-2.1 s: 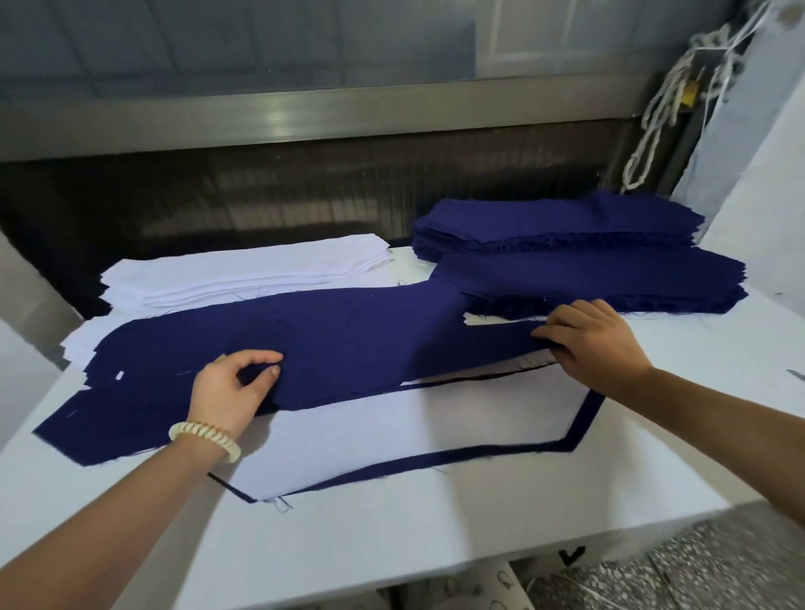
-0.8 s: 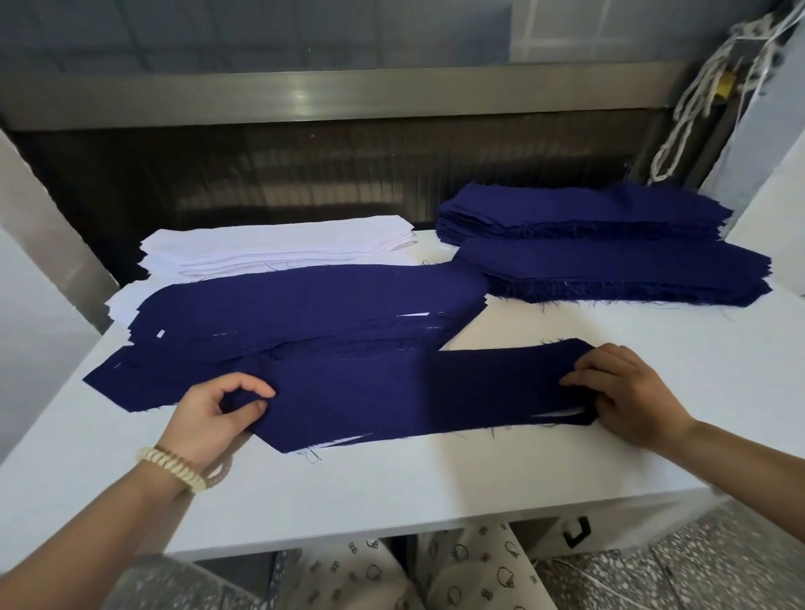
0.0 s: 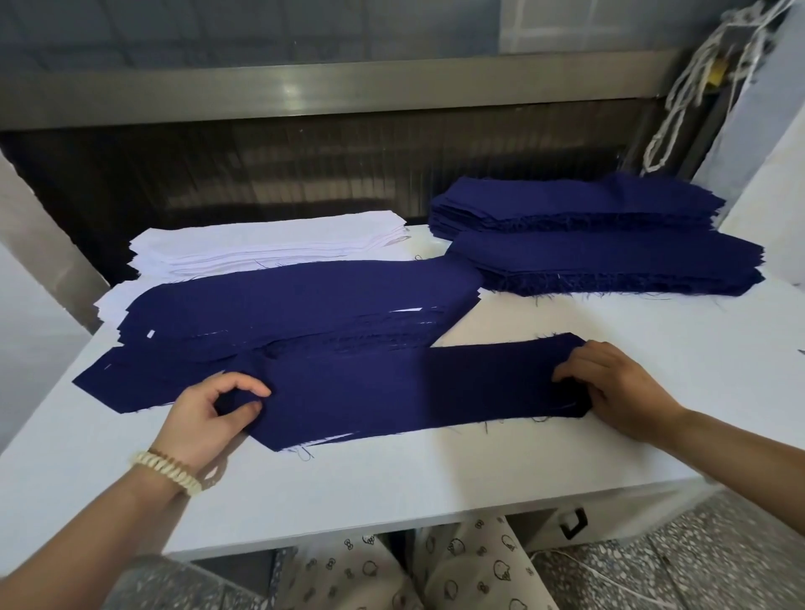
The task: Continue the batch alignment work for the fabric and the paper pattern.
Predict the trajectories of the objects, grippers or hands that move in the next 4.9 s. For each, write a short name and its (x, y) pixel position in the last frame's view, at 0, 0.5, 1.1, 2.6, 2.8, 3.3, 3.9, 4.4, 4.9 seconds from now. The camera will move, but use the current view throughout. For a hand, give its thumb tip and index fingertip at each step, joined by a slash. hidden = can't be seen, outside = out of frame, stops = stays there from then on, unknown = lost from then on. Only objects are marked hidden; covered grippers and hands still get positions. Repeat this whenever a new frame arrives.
navy fabric piece: (405, 390) (405, 388) (407, 388) (299, 288) (300, 295) stops
left hand: (257, 407)/(267, 391) (265, 407)/(241, 376) (259, 407)/(244, 357) (178, 301)/(176, 311) (159, 289)/(160, 307) (298, 313)/(287, 314) (413, 269)/(408, 245) (457, 283)/(469, 262) (457, 284)/(467, 263)
right hand: (587, 374)/(559, 376) (574, 361)/(572, 339) (556, 365)/(546, 340) (443, 273)/(428, 255) (445, 284)/(435, 258) (489, 287)/(481, 258) (498, 267)/(496, 250) (504, 256)/(509, 255) (509, 256)/(529, 254)

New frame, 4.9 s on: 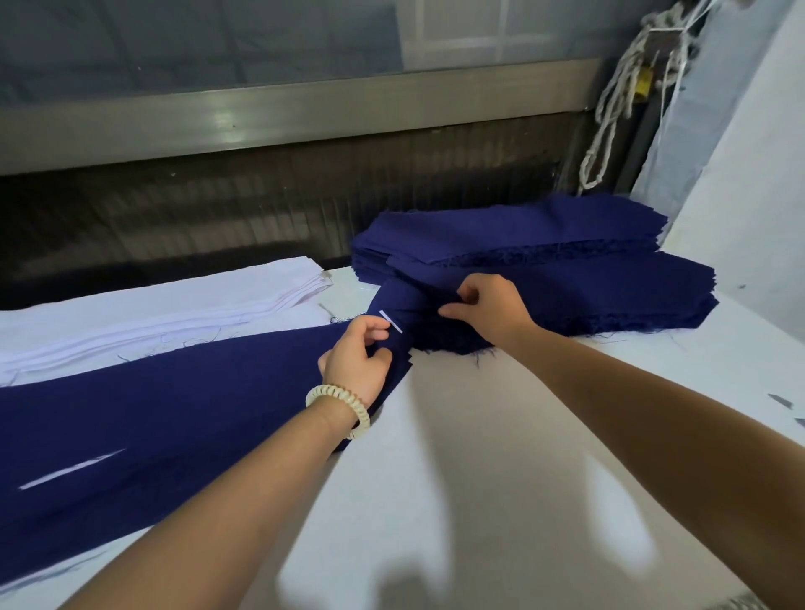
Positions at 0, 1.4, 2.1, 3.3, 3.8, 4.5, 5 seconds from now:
navy fabric piece: (553, 284) (512, 280) (367, 461) (289, 563) stops
left hand: (380, 350)/(389, 326) (380, 294)/(389, 277) (168, 545)/(194, 537) outside/(109, 577) (84, 400)/(96, 390) (125, 364)/(131, 355) (107, 375)/(106, 385)
right hand: (440, 308)/(462, 305) (585, 295)/(565, 265) (507, 459)/(466, 441) (347, 439)/(322, 406) (279, 337)/(277, 302) (270, 314)/(286, 337) (256, 339)/(283, 326)

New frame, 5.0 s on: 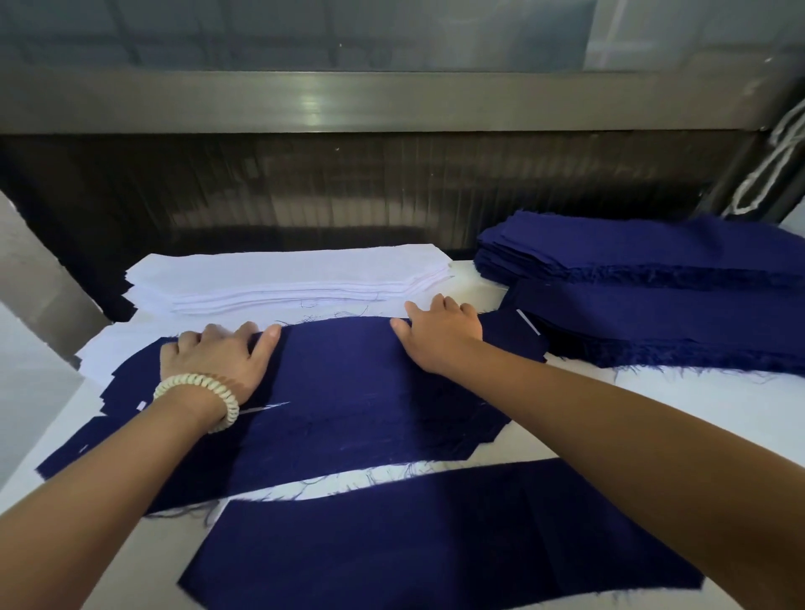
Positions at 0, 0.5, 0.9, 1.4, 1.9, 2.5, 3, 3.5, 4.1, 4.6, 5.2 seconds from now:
white pattern sheet: (287, 316) (287, 316) (287, 316) (290, 315) (309, 302) (323, 272) (366, 312) (433, 407) (450, 532) (444, 539) (444, 539)
left hand: (273, 329)/(256, 338) (274, 340)/(249, 341) (263, 346)/(241, 339) (250, 329)/(245, 332) (298, 311)/(294, 281) (253, 258)/(249, 267) (241, 337)/(236, 347) (270, 414)/(236, 433) (284, 542)/(232, 560) (277, 522)/(281, 501) (226, 359)/(233, 353)
right hand: (399, 318)/(414, 310) (401, 325)/(418, 313) (410, 325)/(418, 319) (413, 310)/(404, 275) (401, 295)/(413, 295) (412, 243)/(426, 248) (494, 266)/(511, 265) (605, 351)/(619, 354) (613, 463)/(624, 446) (606, 433)/(608, 407) (455, 327)/(451, 299)

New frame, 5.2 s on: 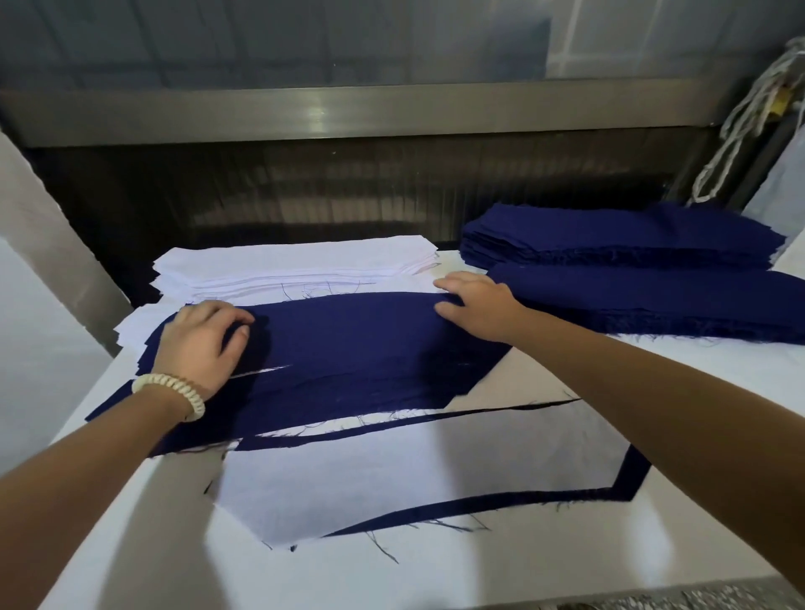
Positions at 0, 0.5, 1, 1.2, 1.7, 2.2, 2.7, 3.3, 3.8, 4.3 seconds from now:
white pattern sheet: (292, 294) (292, 294) (292, 294) (292, 294) (301, 291) (311, 299) (326, 268) (375, 325) (420, 375) (423, 420)
left hand: (240, 326)/(246, 323) (264, 312)/(256, 306) (267, 320)/(259, 312) (260, 315)/(258, 316) (259, 313)/(254, 287) (256, 322)/(257, 323) (247, 278)/(249, 279) (270, 354)/(262, 357) (295, 394)/(288, 403) (289, 425)/(290, 432)
right hand: (434, 300)/(432, 277) (406, 298)/(407, 284) (401, 305)/(415, 310) (410, 297)/(405, 293) (398, 292)/(399, 257) (416, 278)/(414, 278) (427, 248)/(430, 249) (505, 295)/(507, 293) (569, 333)/(576, 330) (600, 377)/(603, 373)

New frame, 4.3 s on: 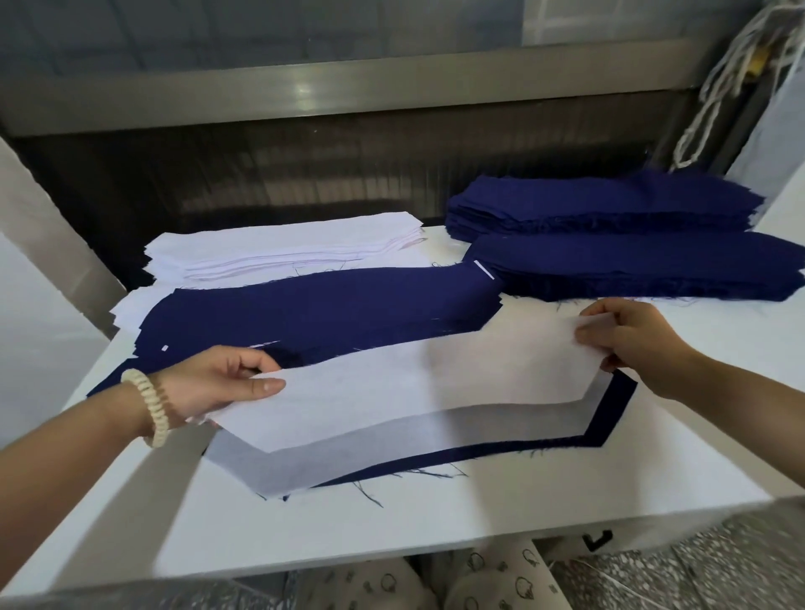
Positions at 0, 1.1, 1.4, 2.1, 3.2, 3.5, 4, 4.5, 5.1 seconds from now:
white pattern sheet: (413, 435) (413, 435) (413, 435) (417, 408) (422, 415) (423, 422) (422, 425) (420, 427) (430, 433)
white pattern sheet: (405, 380) (405, 411) (405, 411) (418, 397) (422, 412) (423, 419) (423, 422) (421, 424) (430, 430)
left hand: (278, 390)/(280, 397) (277, 435)/(284, 411) (277, 433)/(289, 412) (285, 409)/(299, 393) (264, 425)/(282, 412) (263, 436)/(287, 421) (278, 439)/(294, 425) (271, 448)/(303, 411) (354, 329)/(365, 323)
right hand: (576, 336)/(578, 332) (568, 358)/(578, 360) (573, 364)/(570, 359) (610, 346)/(596, 347) (602, 361)/(601, 370) (589, 383)/(586, 359) (589, 387)/(585, 362) (589, 387)/(584, 361) (527, 282)/(526, 252)

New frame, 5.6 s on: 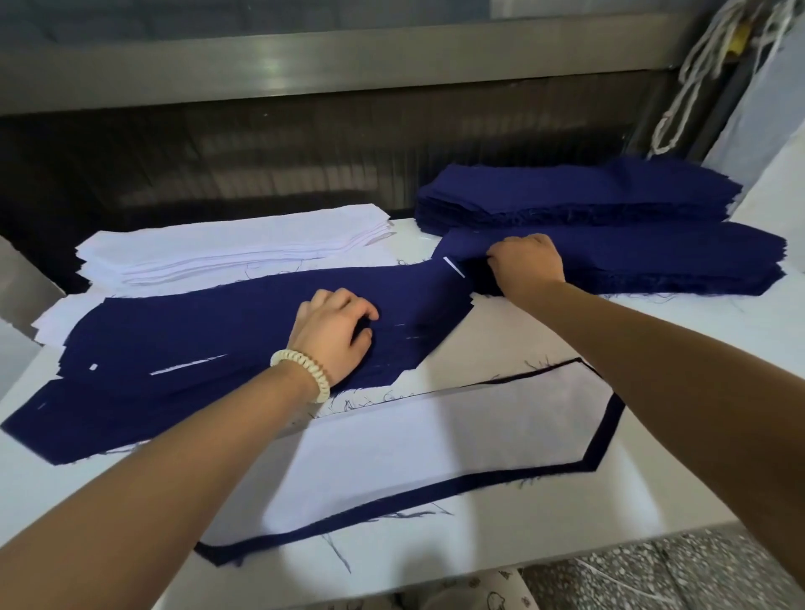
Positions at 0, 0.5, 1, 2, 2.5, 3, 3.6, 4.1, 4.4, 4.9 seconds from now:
navy fabric piece: (613, 248) (617, 244) (615, 234) (358, 336) (356, 396) (365, 460) (366, 480) (370, 479) (374, 466) (381, 466)
left hand: (369, 321)/(375, 306) (364, 326)/(371, 313) (371, 310)/(373, 276) (232, 334)/(239, 322) (198, 399)/(211, 384) (180, 455)/(200, 445) (178, 466)/(198, 450) (205, 507)/(216, 453) (220, 506)/(196, 410) (207, 488)/(200, 415)
right hand: (498, 254)/(492, 251) (503, 238)/(518, 259) (494, 217)/(500, 226) (513, 301)/(498, 284) (548, 350)/(540, 343) (565, 397)/(547, 402) (570, 417)/(552, 420) (575, 431)/(567, 422) (556, 408)/(553, 353) (556, 383)/(556, 333)

